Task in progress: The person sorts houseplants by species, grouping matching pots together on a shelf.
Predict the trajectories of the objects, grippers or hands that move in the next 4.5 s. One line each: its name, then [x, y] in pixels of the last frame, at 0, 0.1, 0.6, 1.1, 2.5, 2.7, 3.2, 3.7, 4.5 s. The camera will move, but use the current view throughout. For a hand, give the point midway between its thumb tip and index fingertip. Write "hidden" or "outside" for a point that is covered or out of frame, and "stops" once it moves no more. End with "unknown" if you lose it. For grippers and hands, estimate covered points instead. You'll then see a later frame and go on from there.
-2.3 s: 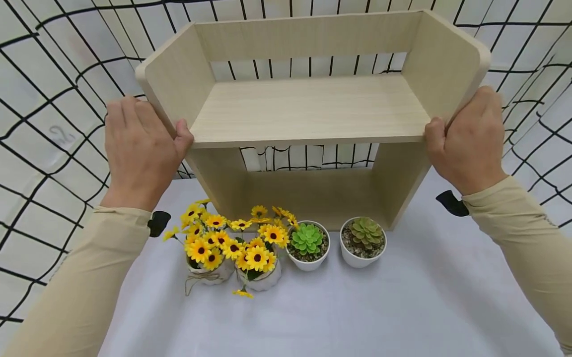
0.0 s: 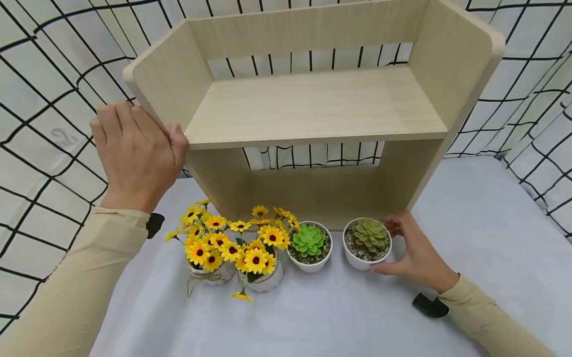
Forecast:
olive-green succulent in white pot: [367, 243] [367, 243] [367, 243] [364, 244] [363, 246] [367, 241] [375, 228] [370, 210] [312, 109]
right hand: [364, 245] [363, 244] [362, 244] [359, 244] [357, 244] [360, 241] [367, 226] [362, 207] [310, 103]

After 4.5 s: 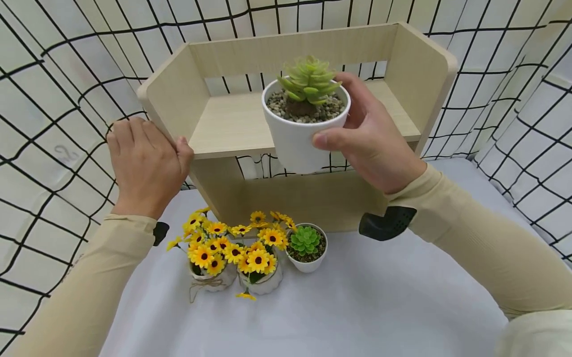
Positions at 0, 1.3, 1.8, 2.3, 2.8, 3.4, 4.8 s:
olive-green succulent in white pot: [306, 117] [242, 90] [237, 90] stops
right hand: [304, 112] [234, 79] [237, 81] [274, 129] [308, 199] [308, 230] [307, 241]

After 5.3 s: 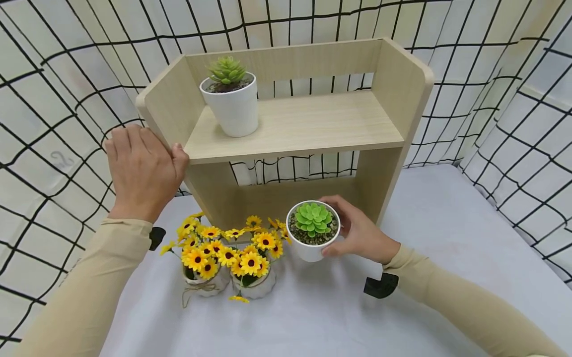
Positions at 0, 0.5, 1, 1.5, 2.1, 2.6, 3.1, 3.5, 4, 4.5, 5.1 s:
bright green succulent in white pot: [313, 229] [314, 197] [316, 118] [319, 94] [324, 90] stops
right hand: [307, 227] [309, 193] [312, 117] [312, 88] [316, 82] [318, 82] [326, 102] [315, 164] [299, 236] [276, 272] [258, 265]

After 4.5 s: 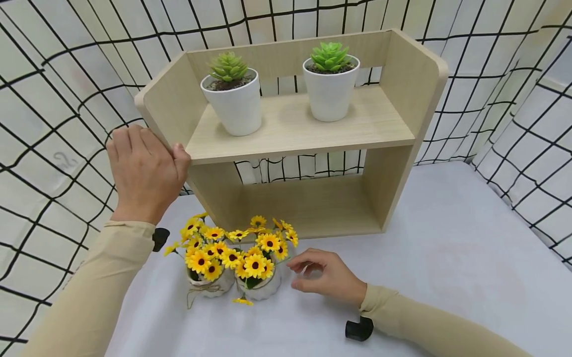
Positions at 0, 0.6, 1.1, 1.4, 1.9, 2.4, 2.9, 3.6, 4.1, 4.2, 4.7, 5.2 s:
yellow flower pot with drooping bloom: [258, 264] [258, 264] [257, 264] [257, 263] [260, 260] [274, 246] [296, 218] [318, 192] [327, 187] [328, 187] stops
right hand: [280, 274] [262, 267] [254, 265] [253, 263] [255, 263] [269, 250] [290, 225] [311, 199] [320, 192] [321, 191] [325, 194] [330, 210]

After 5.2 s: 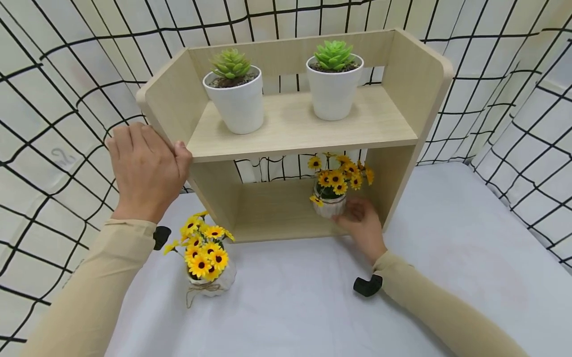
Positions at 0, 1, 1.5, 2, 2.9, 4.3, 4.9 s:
yellow flower pot with twine bow: [206, 258] [206, 258] [206, 258] [206, 259] [207, 258] [265, 204] [272, 194]
right hand: [330, 209] [246, 247] [215, 259] [205, 262] [204, 263] [259, 211] [265, 199]

